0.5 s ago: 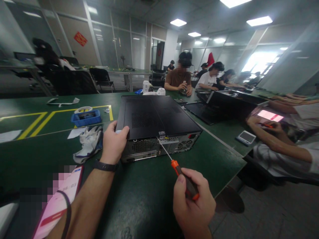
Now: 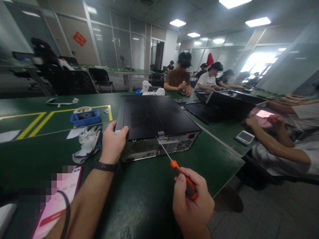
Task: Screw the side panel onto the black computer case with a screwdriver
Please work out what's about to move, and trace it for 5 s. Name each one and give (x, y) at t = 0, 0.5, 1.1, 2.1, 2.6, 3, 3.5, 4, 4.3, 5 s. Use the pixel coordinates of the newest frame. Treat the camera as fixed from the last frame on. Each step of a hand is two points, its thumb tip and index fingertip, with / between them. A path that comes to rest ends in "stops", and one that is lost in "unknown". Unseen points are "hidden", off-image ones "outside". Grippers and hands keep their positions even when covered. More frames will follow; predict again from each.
orange and black screwdriver: (175, 167) (174, 167) (176, 167) (171, 170) (171, 169) (169, 170) stops
right hand: (180, 177)/(182, 170) (177, 181)/(180, 171) (187, 190)/(181, 171) (172, 111)/(179, 108) (170, 111)/(178, 111) stops

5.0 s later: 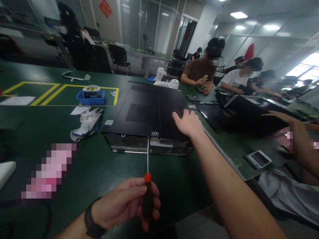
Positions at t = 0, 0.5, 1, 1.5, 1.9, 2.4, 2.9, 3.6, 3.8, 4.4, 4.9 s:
left hand: (147, 187)/(156, 192) (148, 186)/(152, 190) (146, 184)/(154, 192) (146, 184)/(149, 189) (144, 181)/(151, 190) (144, 179)/(155, 191) (143, 180)/(150, 188) (144, 181)/(151, 189) (145, 183)/(154, 189) (146, 183)/(151, 189) (147, 187)/(152, 189)

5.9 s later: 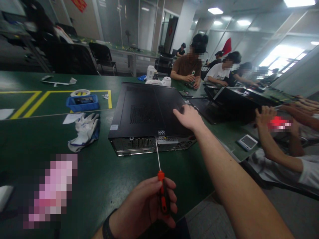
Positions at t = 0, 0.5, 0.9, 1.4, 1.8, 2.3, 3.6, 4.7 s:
left hand: (162, 180)/(172, 186) (163, 180)/(171, 184) (167, 186)/(168, 188) (167, 187)/(171, 188) (165, 183)/(174, 186) (164, 181)/(170, 185) (167, 187)/(171, 188) (167, 185)/(174, 186)

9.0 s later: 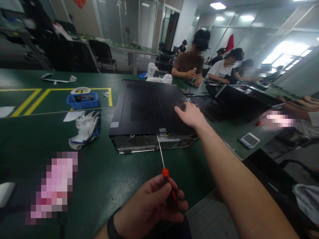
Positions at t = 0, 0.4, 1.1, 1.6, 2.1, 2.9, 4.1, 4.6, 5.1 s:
left hand: (171, 186)/(175, 186) (170, 183)/(176, 186) (169, 181)/(174, 186) (171, 183)/(171, 187) (171, 183)/(174, 186) (170, 181)/(174, 187) (173, 182)/(174, 187) (171, 181)/(174, 188) (174, 176)/(177, 185)
right hand: (175, 107)/(183, 105) (175, 107)/(183, 105) (175, 107)/(184, 105) (175, 107)/(184, 105) (175, 107)/(183, 105) (175, 107)/(184, 105) (187, 107)/(191, 103) (195, 118)/(201, 107) (184, 114)/(195, 109)

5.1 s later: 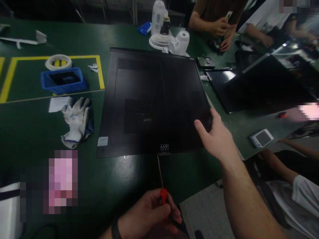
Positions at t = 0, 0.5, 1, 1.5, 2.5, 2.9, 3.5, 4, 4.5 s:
orange and black screwdriver: (164, 194) (166, 191) (165, 192) (165, 190) (163, 189) (162, 195) (161, 201) stops
left hand: (171, 207)/(173, 209) (173, 203)/(175, 203) (173, 203)/(175, 204) (172, 202)/(174, 204) (169, 200)/(171, 200) (169, 210)/(170, 207) (162, 208)/(172, 210) (163, 214)/(166, 209) (163, 215)/(172, 213)

